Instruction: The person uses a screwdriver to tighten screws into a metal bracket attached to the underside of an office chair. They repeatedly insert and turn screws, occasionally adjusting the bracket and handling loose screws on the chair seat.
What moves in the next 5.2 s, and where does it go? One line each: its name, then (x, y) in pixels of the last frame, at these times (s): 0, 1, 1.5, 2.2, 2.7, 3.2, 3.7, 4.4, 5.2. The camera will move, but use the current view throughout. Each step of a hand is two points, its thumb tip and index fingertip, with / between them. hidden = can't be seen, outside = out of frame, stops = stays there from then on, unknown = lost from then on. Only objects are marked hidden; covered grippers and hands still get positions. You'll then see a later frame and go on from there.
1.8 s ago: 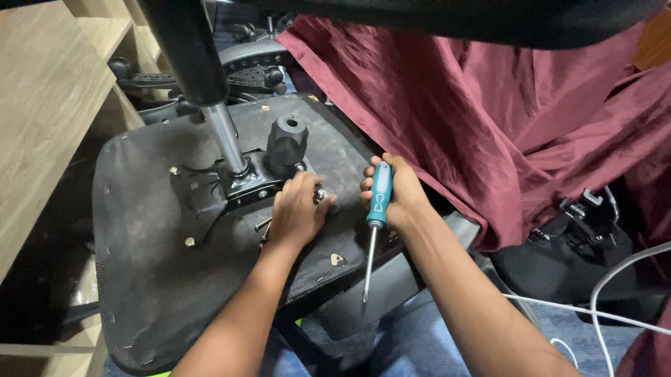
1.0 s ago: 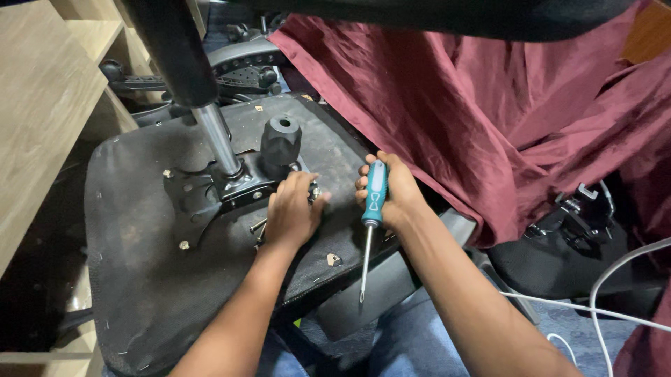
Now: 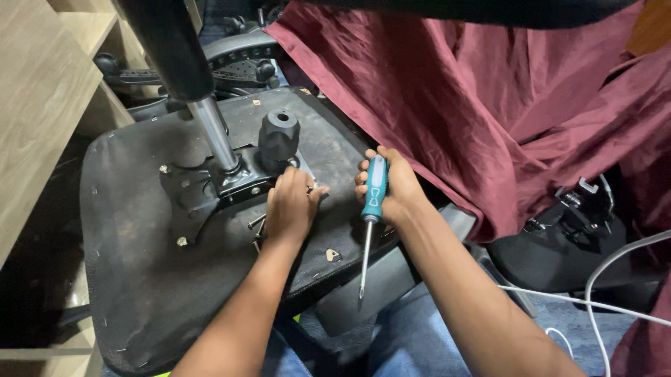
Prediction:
teal-handled screwdriver: (371, 216) (372, 215) (373, 192) (344, 135) (353, 133) (361, 147) (274, 214) (282, 237) (290, 235)
metal screw: (310, 190) (301, 176) (288, 190) hidden hidden hidden hidden hidden hidden
left hand: (326, 187)/(311, 184) (301, 176)/(303, 167) (294, 196)/(288, 189) (273, 213)/(267, 197) (243, 214)/(239, 206) (243, 213)/(241, 203) (245, 193)/(271, 180) (271, 181)/(281, 191) (281, 189)/(285, 187)
right hand: (379, 148)/(371, 154) (381, 149)/(373, 156) (369, 141)/(365, 152) (333, 166)/(329, 141) (351, 144)/(371, 117) (360, 119)/(394, 75) (303, 213)/(330, 189) (297, 275)/(291, 265) (306, 268)/(298, 256)

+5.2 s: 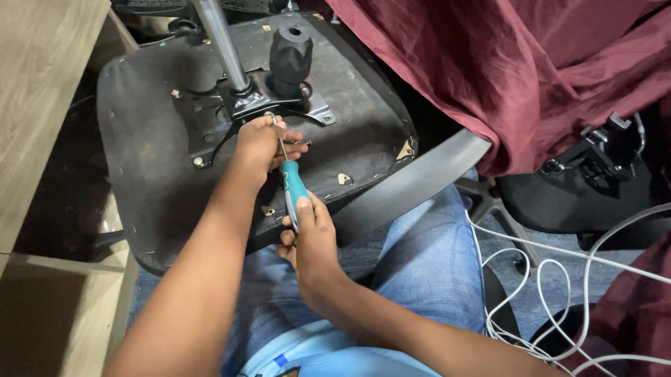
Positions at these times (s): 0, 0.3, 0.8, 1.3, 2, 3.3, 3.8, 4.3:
teal-handled screwdriver: (289, 171) (287, 171) (286, 166) (302, 157) (300, 154) (291, 155) (289, 151) (288, 160)
left hand: (281, 125)/(285, 124) (278, 121)/(283, 127) (277, 120)/(287, 124) (279, 119)/(283, 121) (293, 125)/(292, 126) (310, 162)/(312, 175) (293, 164)/(311, 173) (283, 176)/(305, 177)
right hand: (304, 200)/(296, 191) (311, 205)/(307, 190) (283, 212)/(290, 188) (320, 200)/(327, 181) (323, 205)/(315, 135) (306, 215)/(320, 176) (304, 214)/(304, 162) (297, 208)/(309, 172)

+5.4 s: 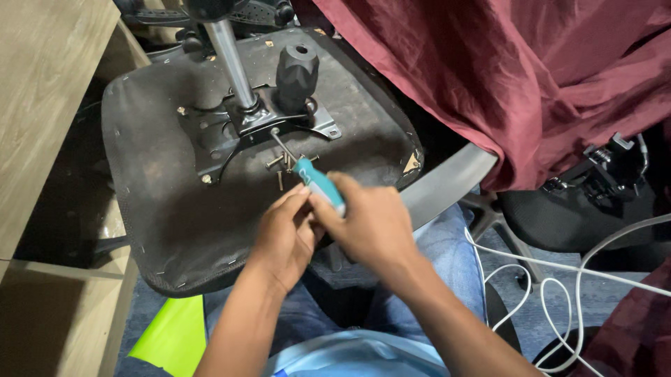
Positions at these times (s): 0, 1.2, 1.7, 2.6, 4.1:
teal-handled screwdriver: (304, 168) (360, 123) (370, 93) stops
left hand: (305, 184)/(322, 177) (276, 155)/(281, 137) (291, 156)/(286, 142) (233, 173)/(230, 169) (222, 174)/(227, 167)
right hand: (314, 200)/(328, 176) (357, 163)/(362, 140) (361, 173)/(364, 170) (376, 142)/(395, 121) (364, 140)/(361, 134)

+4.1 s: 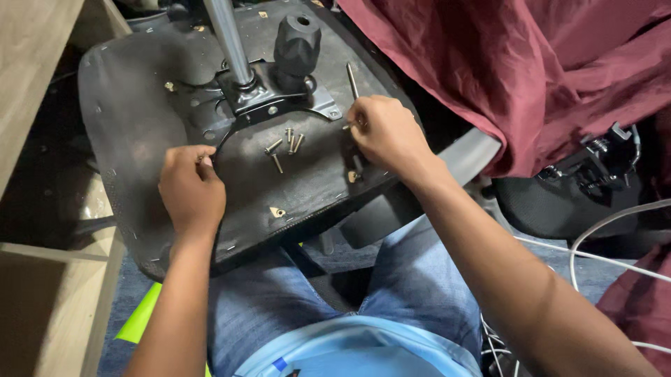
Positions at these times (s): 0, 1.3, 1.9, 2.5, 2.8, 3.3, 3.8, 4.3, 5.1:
teal-handled screwdriver: (355, 94) (355, 94) (355, 94) (355, 94) (355, 94) (355, 94) (355, 94) (355, 94) (377, 36)
metal screw: (347, 127) (328, 108) (324, 111) (327, 109) (325, 109) (326, 111) (323, 112) (329, 113) (329, 110)
left hand: (205, 160)/(211, 152) (323, 143)/(326, 124) (323, 144)/(328, 125) (315, 146)/(320, 123) (313, 146)/(319, 126) (312, 146)/(319, 130) (314, 146)/(321, 132) (316, 144)/(322, 134) (340, 108)/(333, 103)
right hand: (358, 126)/(355, 120) (334, 101)/(327, 99) (332, 106)/(332, 104) (321, 113)/(326, 91) (325, 109)/(337, 102) (325, 112)/(329, 104) (325, 115)/(324, 111) (339, 102)/(348, 82) (373, 48)/(416, 6)

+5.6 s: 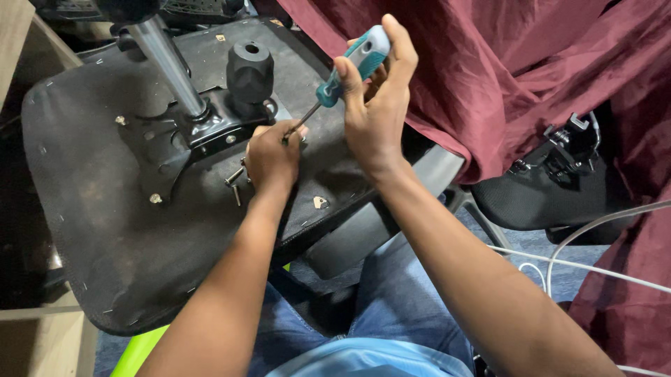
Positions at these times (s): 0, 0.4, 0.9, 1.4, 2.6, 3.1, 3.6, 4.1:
teal-handled screwdriver: (333, 89) (326, 95) (307, 90) (285, 59) (285, 62) (284, 59) (289, 59) (289, 56)
left hand: (300, 131)/(296, 123) (310, 134)/(301, 129) (306, 130)/(299, 127) (297, 132)/(291, 122) (298, 124)/(279, 97) (300, 78)/(273, 46) (298, 71)/(280, 34) (294, 69)/(279, 26)
right hand: (339, 64)/(389, 26) (331, 67)/(373, 24) (317, 76)/(344, 21) (279, 63)/(286, 3) (275, 48)/(286, 1) (281, 43)/outside (295, 50)/outside (297, 48)/outside

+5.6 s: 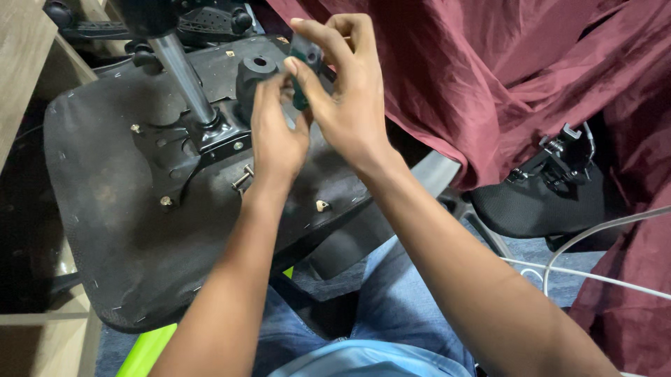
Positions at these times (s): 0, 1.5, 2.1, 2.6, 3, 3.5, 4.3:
teal-handled screwdriver: (302, 84) (303, 78) (300, 79) (295, 75) (298, 70) (295, 72) (300, 75)
left hand: (305, 107)/(290, 78) (314, 97)/(302, 65) (309, 81)/(293, 52) (305, 76)/(292, 52) (303, 83)/(286, 51) (302, 83)/(288, 37) (298, 87)/(289, 46)
right hand: (296, 69)/(300, 25) (285, 59)/(300, 8) (299, 57)/(302, 11) (300, 65)/(297, 21) (292, 71)/(296, 27) (298, 75)/(304, 24) (302, 71)/(312, 24)

